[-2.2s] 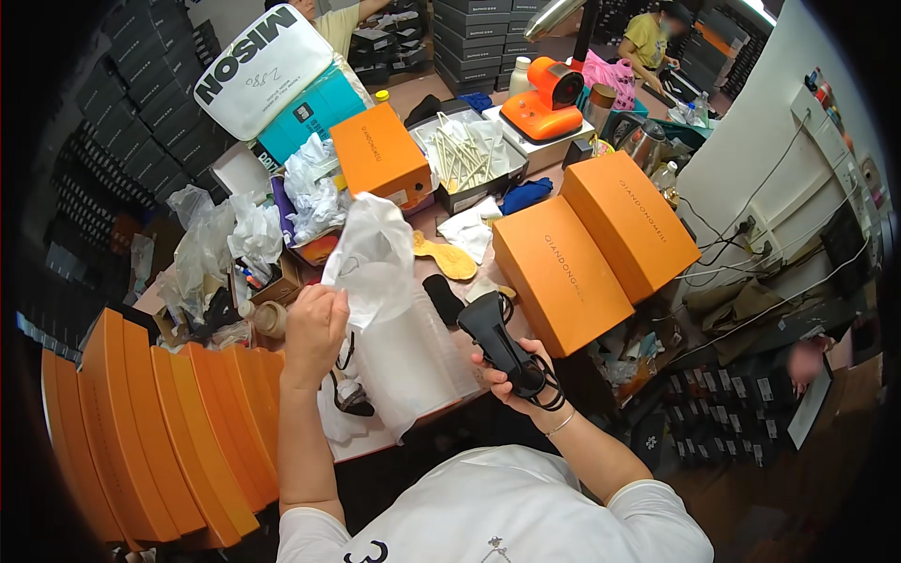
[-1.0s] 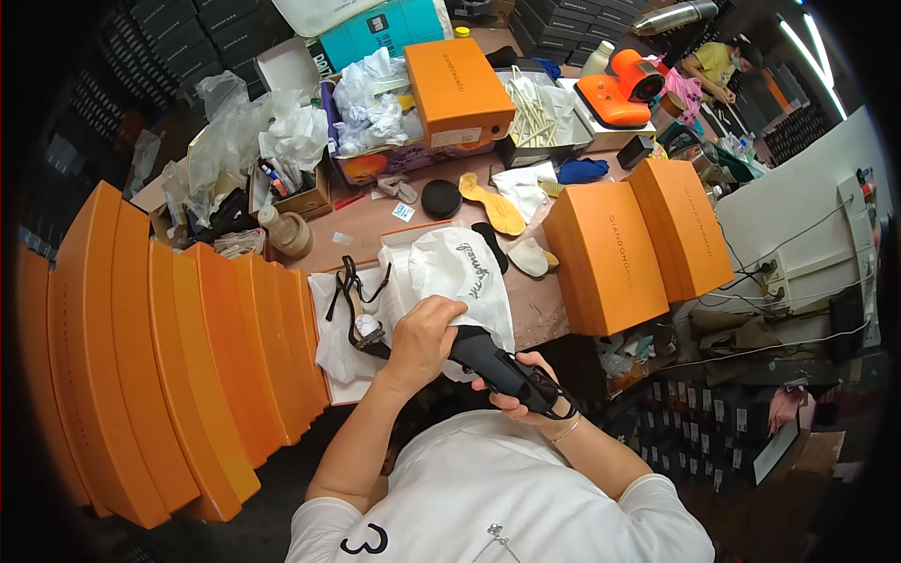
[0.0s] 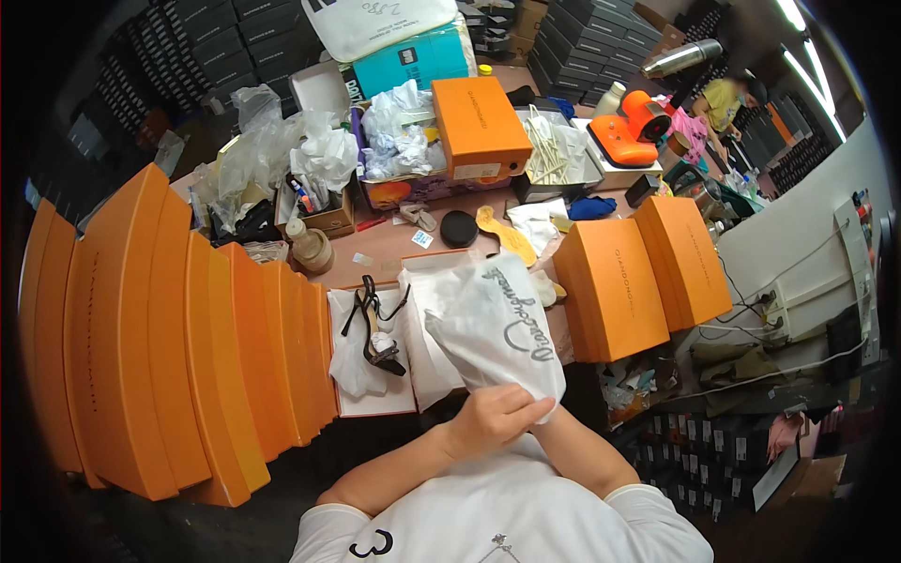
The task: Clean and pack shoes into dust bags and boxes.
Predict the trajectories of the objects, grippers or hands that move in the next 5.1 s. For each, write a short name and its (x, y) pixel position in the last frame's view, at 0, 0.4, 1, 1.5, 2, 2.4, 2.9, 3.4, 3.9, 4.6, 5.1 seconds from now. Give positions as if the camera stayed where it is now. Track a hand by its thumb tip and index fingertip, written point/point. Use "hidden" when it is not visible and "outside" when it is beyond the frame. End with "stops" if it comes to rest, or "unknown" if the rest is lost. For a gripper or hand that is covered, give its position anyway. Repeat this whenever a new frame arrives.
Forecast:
black strappy high-heel sandal: (374, 332) (372, 320) (407, 327) (443, 379) (483, 348) (458, 366) (432, 409) (460, 392) (475, 392) hidden hidden
white dust bag with script logo: (500, 331) (561, 326) (534, 321) stops
white dust bag with script logo: (360, 352) (360, 352) (360, 352) (360, 352) (360, 352) (375, 305) (388, 362) (397, 380) (400, 328) (491, 341) (395, 329)
left hand: (524, 417)/(547, 400) (409, 354)/(390, 333) (398, 352)/(410, 350) (433, 388)/(453, 385) (341, 300)/(337, 289) (348, 321)/(347, 322) (365, 388)/(369, 362) (408, 361)/(405, 345) (437, 399)/(441, 369) (536, 456)/(548, 427) (384, 364)/(389, 342)
right hand: (501, 346)/(486, 334) (542, 316)/(541, 299) (430, 409)/(415, 373) (457, 453)/(426, 413) (512, 397)/(491, 353) (501, 394)/(467, 336) (442, 410)/(427, 375) (479, 376)/(441, 377) (467, 353)/(442, 353) (437, 386)/(422, 359) (434, 417)/(425, 381)

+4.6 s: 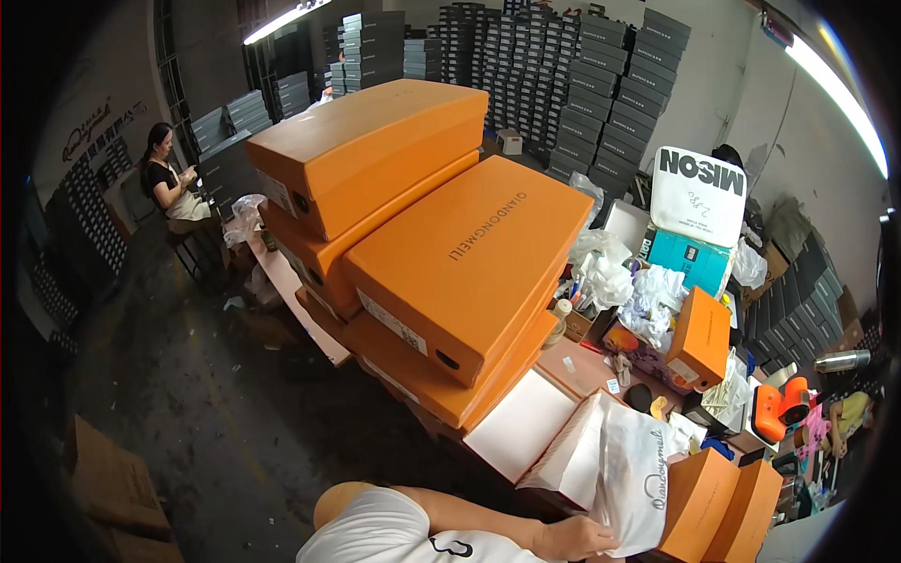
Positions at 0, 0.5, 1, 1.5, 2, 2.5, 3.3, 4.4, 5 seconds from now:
white dust bag with script logo: (635, 495) (635, 495) (635, 495) (635, 495) (635, 495) (672, 478) (587, 447) (578, 451) (561, 456)
white dust bag with script logo: (629, 476) (574, 424) (653, 471) (555, 455) hidden hidden hidden hidden hidden
white foam wrapping sheet: (570, 457) (570, 457) (570, 457) (612, 429) (628, 452) (695, 419) (695, 419) (639, 463) (596, 448)
left hand: outside/(614, 551) (563, 436)/(569, 428) (541, 504)/(538, 504) (559, 495)/(559, 489) (566, 492)/(583, 462) (617, 457)/(616, 468) (595, 432)/(585, 402) (584, 475)/(582, 445) (522, 465)/(523, 457)
right hand: (583, 474)/(583, 454) (549, 494)/(562, 469) (643, 476)/(639, 470) (546, 480)/(560, 463) (622, 529)/(631, 504) (694, 464)/(702, 439) (583, 479)/(605, 463) (616, 512)/(624, 506) (555, 480)/(576, 460)

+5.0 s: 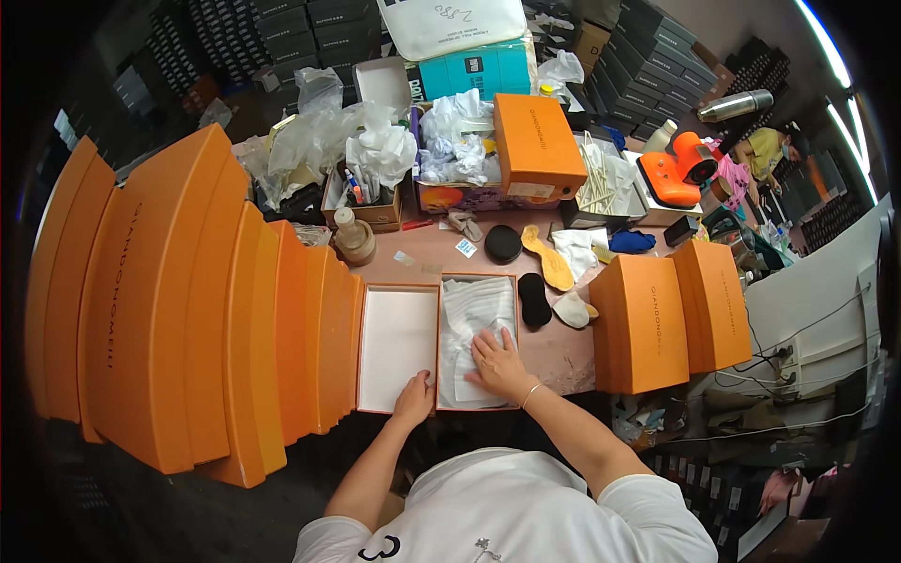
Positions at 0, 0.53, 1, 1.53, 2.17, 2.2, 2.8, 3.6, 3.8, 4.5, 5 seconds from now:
white foam wrapping sheet: (477, 331) (519, 371) hidden hidden hidden hidden hidden hidden hidden hidden hidden
orange shoebox base: (477, 342) (477, 342) (471, 347) (712, 299) (723, 293) stops
orange shoebox lid: (397, 348) (485, 310) (471, 339) (728, 288) (740, 288) stops
orange shoebox base: (204, 310) (204, 310) (204, 310) (204, 310) (204, 310) (204, 310) (301, 353) (484, 343) stops
orange shoebox lid: (148, 296) (148, 296) (148, 296) (148, 296) (148, 296) (148, 296) (267, 251) (389, 350) (396, 357) stops
white foam wrapping sheet: hidden hidden hidden hidden hidden hidden hidden (487, 340) (482, 347) (566, 335) (566, 335)
white dust bag with script logo: hidden hidden hidden hidden hidden hidden hidden hidden hidden (475, 339) (481, 377)
left hand: (432, 383)/(429, 373) (430, 388)/(444, 375) (437, 343)/(437, 349) (605, 373)/(611, 325) (185, 531)/(143, 492) (140, 495)/(116, 461) (217, 420)/(187, 356) (354, 338)/(345, 325) (432, 374)/(429, 363) (466, 368)/(466, 353) (451, 332)/(479, 326)
right hand: (470, 378)/(475, 344) (542, 342)/(550, 307) (495, 329)/(503, 317) (770, 297)/(757, 278) (470, 304)/(429, 215) (408, 338)/(361, 235) (372, 256)/(338, 202) (451, 408)/(452, 364) (509, 376)/(503, 354) (492, 355)/(503, 315) (491, 349)/(487, 306)

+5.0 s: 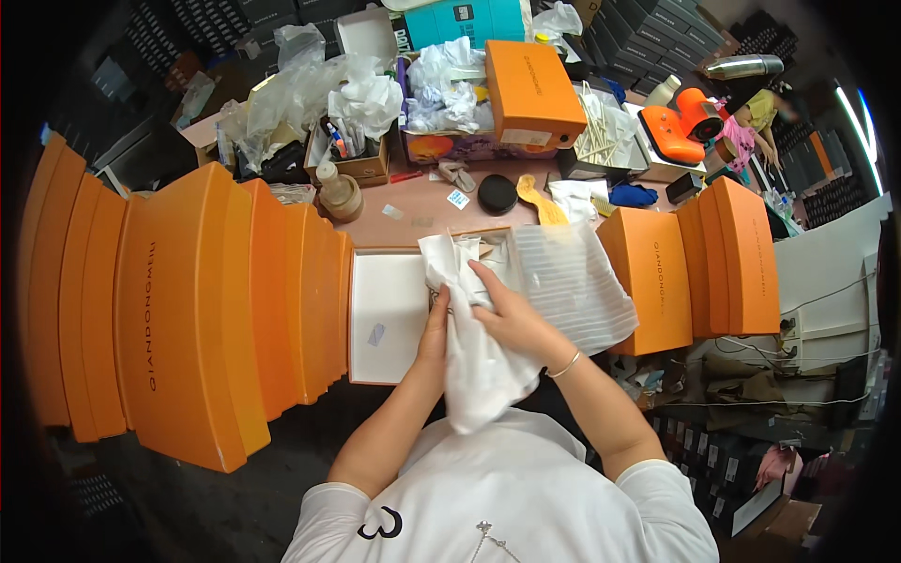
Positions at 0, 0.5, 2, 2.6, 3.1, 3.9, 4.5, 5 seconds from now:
white dust bag with script logo: (476, 338) (439, 306) (385, 253) (440, 195) (445, 206) (389, 254) stops
white dust bag with script logo: (490, 267) (490, 267) (490, 267) (490, 267) (490, 267) (469, 281) (479, 314) (515, 373)
beige glitter pointed-toe shoe: hidden hidden (387, 381) (394, 363) (391, 364) (383, 314) stops
left hand: (443, 291)/(473, 284) (376, 294)/(415, 275) (390, 373)/(398, 369) (397, 358)/(411, 358) (399, 358)/(417, 359) (454, 349)/(442, 324) (443, 362)/(454, 352) (467, 377)/(468, 364)
right hand: (486, 308)/(481, 263) (473, 375)/(480, 322) (404, 331)/(386, 313) (459, 130)/(453, 141) (433, 234)/(426, 234) (473, 346)/(484, 301) (504, 329)/(496, 318) (574, 374)/(567, 332)

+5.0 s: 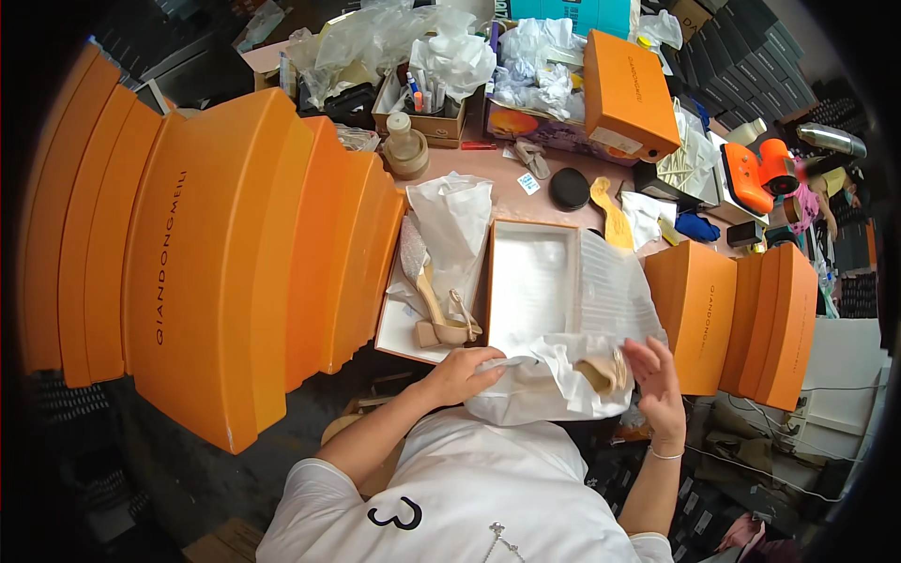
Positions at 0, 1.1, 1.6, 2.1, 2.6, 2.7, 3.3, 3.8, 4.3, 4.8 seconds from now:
white foam wrapping sheet: (617, 293) (625, 309) (551, 277) (531, 299) (524, 313) (521, 311) (519, 315) (517, 306) (522, 323) (523, 313)
white dust bag with script logo: (549, 380) (541, 275) (529, 268) stops
beige glitter pointed-toe shoe: (601, 372) (523, 307) (506, 329) (489, 334) (484, 335) (482, 332) (485, 327) (468, 325) (475, 323) (480, 323)
left hand: (501, 373)/(503, 358) (521, 303)/(527, 305) (502, 341)/(520, 349) (487, 335)/(490, 324) (483, 338)/(486, 327) (483, 338)/(486, 326) (487, 334)/(491, 324) (469, 324)/(480, 321) (474, 327)/(483, 323) (478, 325)/(486, 317)
right hand: (611, 400)/(614, 356) (601, 368)/(595, 367) (538, 327)/(549, 302) (550, 268)/(548, 256) (531, 270)/(535, 258) (537, 260)/(538, 248) (530, 314)/(528, 295) (539, 307)/(531, 306) (524, 340)/(516, 344) (534, 341)/(537, 336)

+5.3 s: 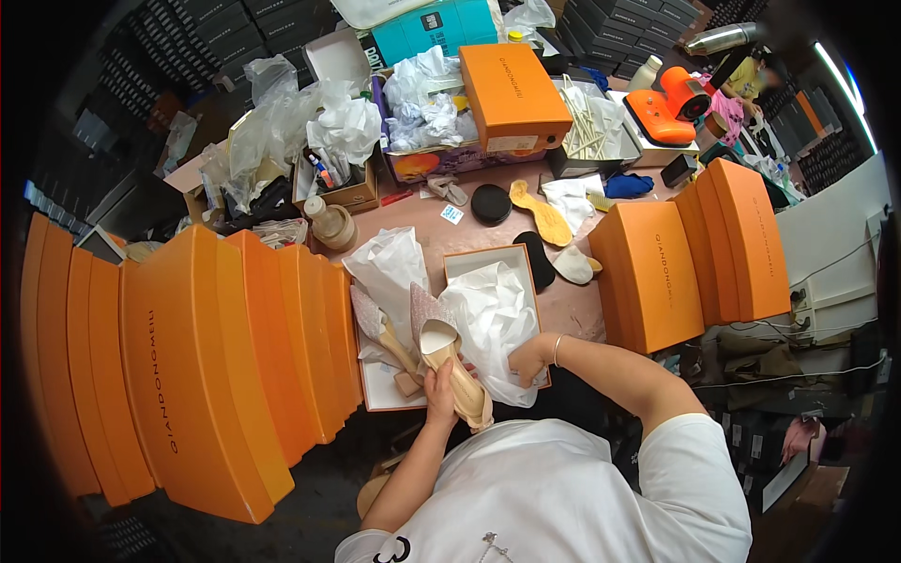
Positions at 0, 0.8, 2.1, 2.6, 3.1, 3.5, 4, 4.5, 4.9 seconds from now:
white foam wrapping sheet: (496, 335) (487, 324) (513, 316) stops
beige glitter pointed-toe shoe: (448, 359) (447, 356) (483, 316) (443, 343) (468, 367) (478, 399) (456, 364) (470, 367) (494, 367)
white shoe toe insert: hidden hidden (529, 214) (485, 308) (457, 346) (451, 345) (444, 344) hidden hidden
crumpled white paper stuffing: hidden hidden hidden hidden (513, 295) (513, 295) (504, 283) (461, 333) (492, 328)
left hand: (447, 361)/(456, 356) (447, 360)/(454, 356) (484, 319)/(483, 318) (443, 350)/(462, 357) (459, 374)/(469, 364) (483, 404)/(476, 389) (466, 383)/(457, 366) (482, 392)/(469, 368) (510, 396)/(499, 364)
right hand: (529, 386)/(526, 378) (496, 314)/(499, 293) (540, 229)/(545, 213) (486, 301)/(489, 292) (483, 354)/(478, 341) (452, 339)/(433, 305) (505, 283)/(500, 261) (474, 347)/(477, 333) (489, 333)/(481, 286)

